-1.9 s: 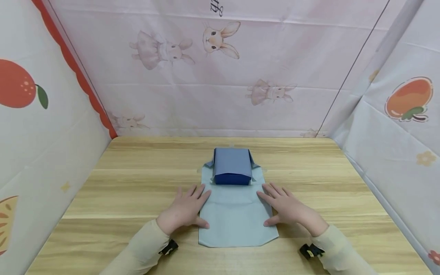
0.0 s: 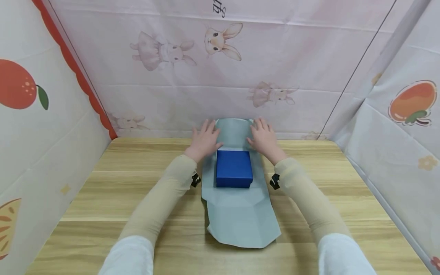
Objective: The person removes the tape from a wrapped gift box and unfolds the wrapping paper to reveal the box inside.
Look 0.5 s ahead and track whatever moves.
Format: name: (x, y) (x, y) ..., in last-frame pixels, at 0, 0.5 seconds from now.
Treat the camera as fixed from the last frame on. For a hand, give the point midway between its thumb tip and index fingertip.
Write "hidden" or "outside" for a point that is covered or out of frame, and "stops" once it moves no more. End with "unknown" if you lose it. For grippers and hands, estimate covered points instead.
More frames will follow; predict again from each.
left hand: (219, 136) (208, 148)
right hand: (246, 133) (249, 149)

